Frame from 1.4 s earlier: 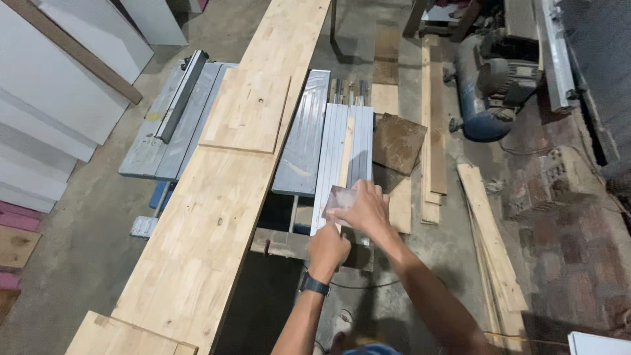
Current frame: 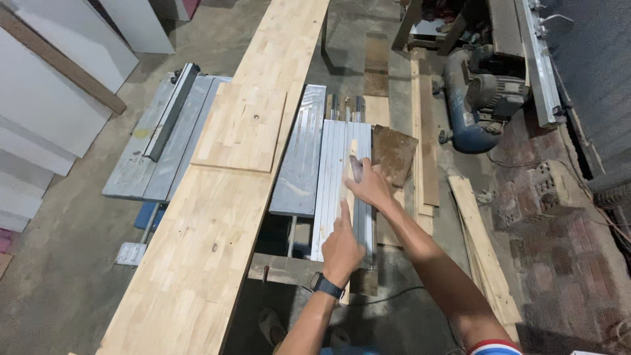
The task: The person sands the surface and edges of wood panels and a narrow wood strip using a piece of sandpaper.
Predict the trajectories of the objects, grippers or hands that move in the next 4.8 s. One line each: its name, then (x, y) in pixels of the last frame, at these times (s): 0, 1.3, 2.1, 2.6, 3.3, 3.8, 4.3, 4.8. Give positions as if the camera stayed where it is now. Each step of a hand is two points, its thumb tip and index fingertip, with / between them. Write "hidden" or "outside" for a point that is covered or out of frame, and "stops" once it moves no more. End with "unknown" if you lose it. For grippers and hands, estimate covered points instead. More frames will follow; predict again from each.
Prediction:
folded piece of sandpaper: (356, 169) (361, 159) (360, 153) (362, 155) (361, 151) (361, 152) (352, 167) (354, 164)
small light wood panel: (348, 203) (350, 193) (350, 190) (351, 193) (350, 191) (349, 191) (347, 219) (348, 220)
left hand: (353, 248)/(343, 200) (353, 208)/(344, 172) (354, 210)/(343, 172) (352, 207)/(344, 172) (354, 208)/(344, 173) (352, 211)/(344, 174) (361, 205)/(354, 190) (360, 207)/(351, 182)
right hand: (343, 178)/(360, 164) (370, 173)/(356, 153) (366, 170)/(353, 155) (363, 170)/(354, 156) (358, 168)/(352, 156) (358, 172)/(348, 152) (346, 175)/(346, 161) (351, 173)/(350, 156)

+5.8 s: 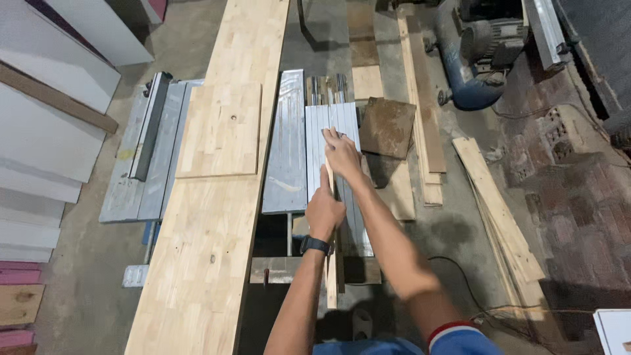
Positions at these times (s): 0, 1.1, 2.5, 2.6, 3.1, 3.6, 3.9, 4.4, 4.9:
folded piece of sandpaper: (333, 137) (337, 150) (330, 134) (331, 155) (329, 172) (331, 198) (329, 153) (328, 148) (328, 153)
small light wood panel: (332, 202) (331, 209) (334, 210) (331, 214) (327, 215) (331, 202) (333, 211) stops
left hand: (335, 203)/(322, 166) (345, 195)/(334, 188) (342, 201)/(331, 181) (343, 199)/(333, 181) (336, 262)/(319, 222) (340, 270)/(324, 222) (337, 273)/(323, 223) (336, 275)/(323, 223) (340, 271)/(325, 219)
right hand: (327, 148)/(324, 130) (333, 167)/(330, 154) (321, 148)/(322, 135) (324, 163)/(322, 147) (321, 181)/(320, 160) (325, 209)/(324, 183) (323, 173)/(322, 151) (323, 162)/(323, 141) (323, 174)/(322, 152)

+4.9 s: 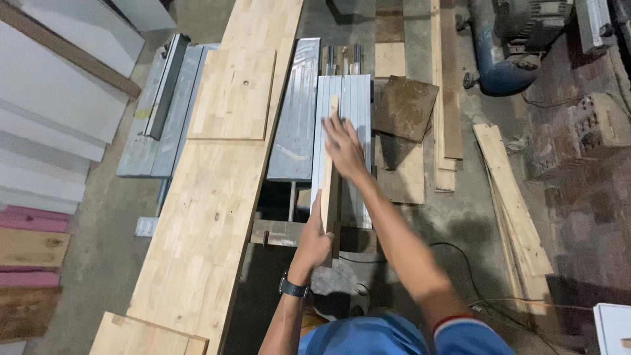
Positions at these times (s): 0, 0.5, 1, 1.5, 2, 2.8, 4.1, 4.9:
folded piece of sandpaper: (332, 124) (333, 180) (330, 224) (323, 212) (323, 239) (333, 250) (333, 236) (333, 225)
left hand: (331, 236)/(322, 186) (334, 245)/(320, 215) (340, 250)/(322, 217) (340, 250)/(325, 216) (339, 247)/(322, 216) (344, 250)/(328, 217) stops
right hand: (325, 144)/(326, 122) (327, 199)/(327, 174) (325, 246)/(325, 214) (325, 242)/(323, 211) (319, 270)/(323, 233) (341, 275)/(332, 240) (337, 257)/(328, 228) (335, 246)/(330, 221)

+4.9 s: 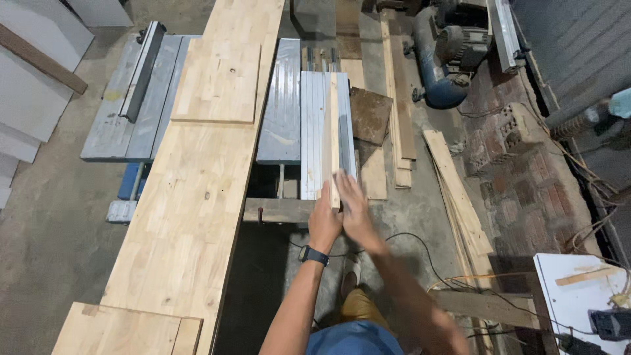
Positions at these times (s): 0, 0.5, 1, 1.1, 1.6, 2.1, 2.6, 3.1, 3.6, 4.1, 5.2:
folded piece of sandpaper: (340, 179) (346, 195) (338, 172) (337, 145) (335, 121) (333, 111) (333, 97) (335, 94) (332, 82) (334, 89) (339, 91)
left hand: (345, 208)/(326, 180) (213, 279)/(203, 220) (349, 215)/(328, 183) (338, 205)/(329, 184) (334, 190)/(324, 175) (332, 184)/(327, 171) (332, 180)/(328, 167) (334, 182)/(331, 168) (338, 182)/(331, 168) (340, 180)/(328, 162) (343, 168)/(335, 160)
right hand: (341, 200)/(339, 175) (350, 212)/(345, 187) (331, 193)/(336, 165) (334, 164)/(334, 141) (338, 145)/(330, 119) (335, 134)/(331, 106) (335, 126)/(328, 94) (341, 119)/(331, 85) (342, 107)/(327, 78) (345, 111)/(327, 84) (342, 102)/(332, 86)

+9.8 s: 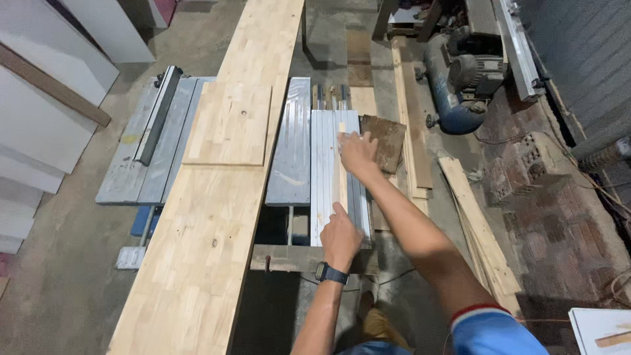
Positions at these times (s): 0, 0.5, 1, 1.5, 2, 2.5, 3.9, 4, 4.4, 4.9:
folded piece of sandpaper: (346, 142) (349, 145) (348, 133) (348, 135) (343, 128) (340, 149) (355, 168) (355, 163) (348, 153) (333, 124)
small light wood panel: (340, 187) (341, 190) (340, 188) (343, 189) (345, 191) (346, 193) (348, 200) (347, 198) (345, 190) (339, 191)
left hand: (353, 232)/(336, 209) (355, 232)/(339, 210) (353, 232)/(340, 212) (353, 236)/(342, 216) (347, 232)/(339, 218) (338, 221)/(337, 222) (349, 176)/(343, 160) (347, 172)/(340, 158) (350, 168)/(339, 149) (337, 120)/(337, 129)
right hand: (344, 152)/(342, 141) (347, 154)/(344, 142) (347, 146)/(343, 134) (348, 149)/(342, 139) (342, 138)/(336, 129) (345, 160)/(329, 155) (367, 168)/(361, 145) (366, 167)/(363, 141) (342, 128)/(331, 134) (328, 133)/(319, 147)

